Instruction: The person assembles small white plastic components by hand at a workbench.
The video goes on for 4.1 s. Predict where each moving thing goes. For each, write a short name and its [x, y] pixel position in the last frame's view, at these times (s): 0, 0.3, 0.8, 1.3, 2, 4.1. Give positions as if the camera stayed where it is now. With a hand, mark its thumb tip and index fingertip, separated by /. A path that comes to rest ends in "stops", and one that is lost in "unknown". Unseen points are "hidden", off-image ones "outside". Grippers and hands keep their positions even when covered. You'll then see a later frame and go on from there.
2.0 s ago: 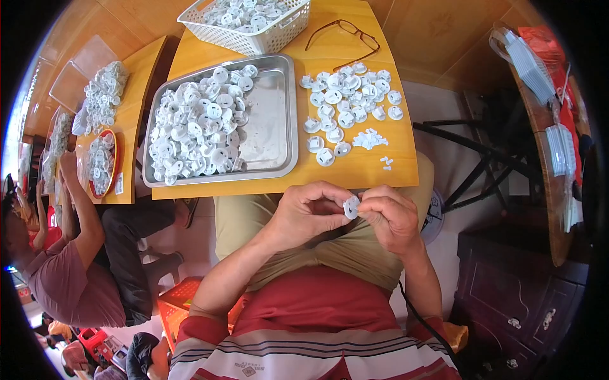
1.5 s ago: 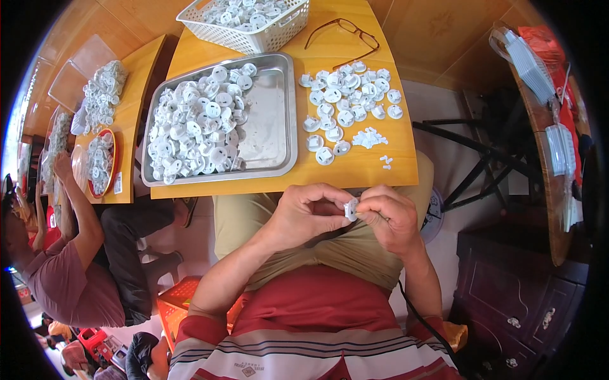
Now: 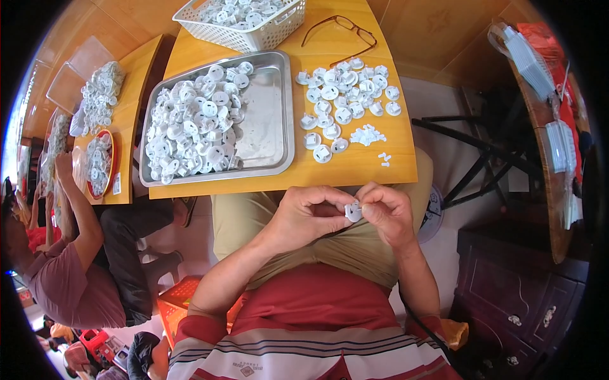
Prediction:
white round plastic disc: [353, 212] [351, 212] [350, 210] [348, 208] [347, 206] [338, 188]
left hand: [348, 222]/[353, 202] [346, 222]/[351, 202] [347, 220]/[351, 201] [345, 216]/[349, 200] [344, 215]/[348, 199] [333, 199]/[333, 181]
right hand: [362, 209]/[360, 208] [360, 209]/[358, 209] [359, 211]/[357, 209] [356, 209]/[353, 208] [355, 206]/[354, 205] [396, 179]/[399, 175]

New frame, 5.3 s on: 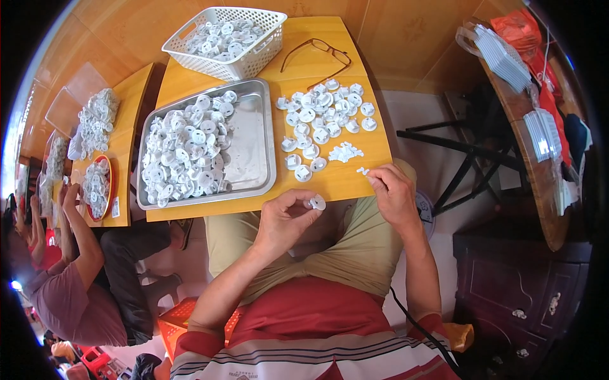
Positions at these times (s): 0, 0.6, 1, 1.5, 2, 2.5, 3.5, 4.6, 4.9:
white round plastic disc: hidden hidden hidden hidden hidden hidden hidden [274, 161] [304, 187]
thin metal pick tool: hidden hidden hidden hidden [385, 187] [374, 209] [355, 216] [360, 204] [352, 201]
left hand: [316, 212]/[313, 196] [316, 212]/[313, 196] [318, 213]/[315, 195] [319, 203]/[316, 187] [300, 145]/[300, 129] [346, 208]/[346, 196] [239, 141]/[241, 132] [268, 162]/[272, 152] [298, 197]/[301, 176]
right hand: [372, 177]/[372, 174] [370, 179]/[373, 177] [373, 180]/[375, 180] [373, 179]/[373, 176] [375, 183]/[377, 181] [360, 204]/[362, 200] [357, 216]/[357, 217] [361, 205]/[359, 205] [349, 200]/[351, 199]

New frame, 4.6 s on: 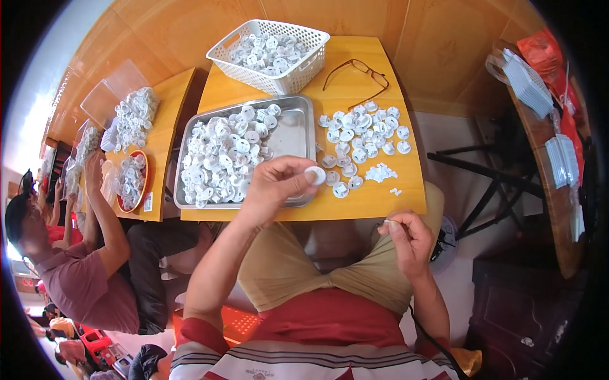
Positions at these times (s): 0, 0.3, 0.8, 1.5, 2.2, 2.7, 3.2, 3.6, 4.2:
white round plastic disc: [315, 176] [341, 203] [357, 215] [358, 222] [367, 242] [366, 245] [350, 248] [335, 253] [348, 256]
thin metal pick tool: [390, 222] [384, 218] hidden hidden hidden [392, 258] hidden hidden hidden
left hand: [309, 176]/[314, 167] [334, 211]/[338, 192] [351, 225]/[355, 205] [354, 232]/[359, 214] [361, 252]/[368, 235] [358, 255]/[366, 238] [346, 259]/[351, 243] [332, 261]/[335, 246] [341, 263]/[345, 248]
right hand: [391, 223]/[389, 222] [381, 218]/[383, 216] [371, 219]/[374, 214] [369, 230]/[368, 222] [373, 251]/[378, 244] [368, 250]/[375, 247] [354, 253]/[362, 251] [344, 259]/[348, 256] [355, 265]/[359, 261]

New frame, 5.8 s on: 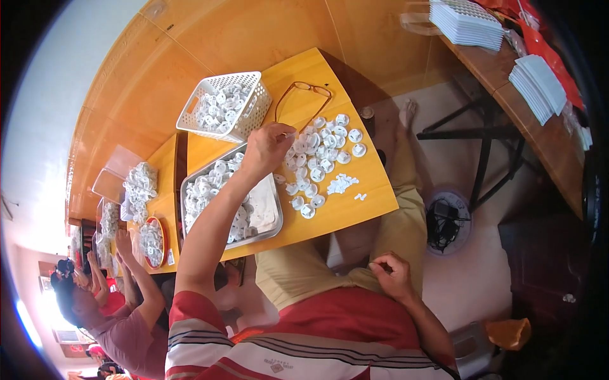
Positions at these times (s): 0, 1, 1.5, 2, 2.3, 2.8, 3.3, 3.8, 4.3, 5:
white round plastic disc: hidden hidden hidden [307, 214] [300, 214] [301, 173] hidden hidden hidden hidden
left hand: [288, 139]/[290, 130] [294, 201]/[295, 190] [319, 206]/[318, 193] [304, 222]/[303, 211] [298, 220]/[296, 212] [299, 180]/[296, 172] [253, 205]/[248, 195] [239, 214]/[240, 208] [240, 215]/[243, 210] [255, 222]/[255, 217]
right hand: [372, 265]/[375, 264] [371, 231]/[375, 230] [371, 224]/[377, 222] [375, 210]/[377, 207] [374, 209]/[376, 206] [376, 210]/[378, 206] [384, 213]/[385, 209] unknown

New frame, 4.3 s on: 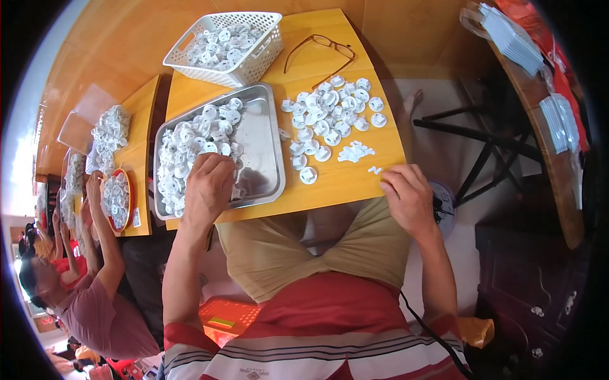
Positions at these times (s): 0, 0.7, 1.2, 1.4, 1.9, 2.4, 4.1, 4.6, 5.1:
white round plastic disc: hidden [251, 173] [259, 179] [263, 181] [269, 184] [270, 182] [328, 209] [331, 212] [332, 212]
left hand: [228, 172]/[234, 167] [246, 182]/[247, 176] [254, 184]/[253, 177] [255, 186]/[255, 178] [261, 184]/[261, 178] [265, 184]/[266, 182] [313, 208]/[322, 202] [320, 212]/[328, 206] [322, 211]/[328, 206]
right hand: [385, 184]/[387, 176] [377, 200]/[380, 189] [382, 203]/[381, 197] [383, 201]/[382, 193] [385, 193]/[388, 190] [386, 190]/[389, 186] [334, 214]/[338, 211] stops

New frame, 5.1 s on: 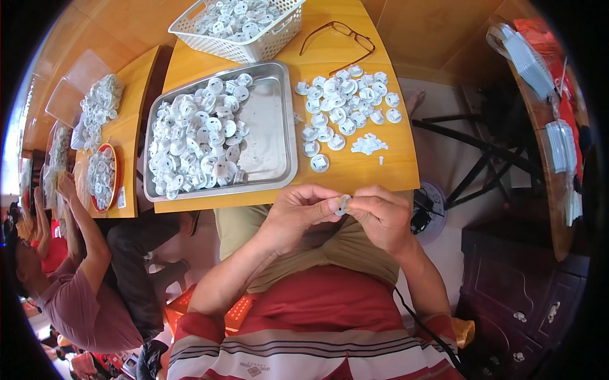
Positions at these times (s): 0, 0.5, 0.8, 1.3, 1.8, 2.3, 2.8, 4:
white round plastic disc: [343, 204] [345, 207] [345, 208] [344, 172] [354, 88] hidden hidden hidden
left hand: [333, 202]/[338, 198] [334, 204]/[341, 200] [335, 205]/[342, 201] [340, 175]/[342, 170] [350, 93]/[351, 84] [288, 115]/[288, 107] [237, 148]/[235, 141] [235, 146]/[232, 143]
right hand: [349, 208]/[351, 201] [350, 210]/[355, 204] [350, 211]/[356, 208] [368, 199]/[374, 194] [379, 196]/[384, 193] [385, 184]/[388, 174] [378, 196]/[382, 177] [387, 189]/[389, 184]

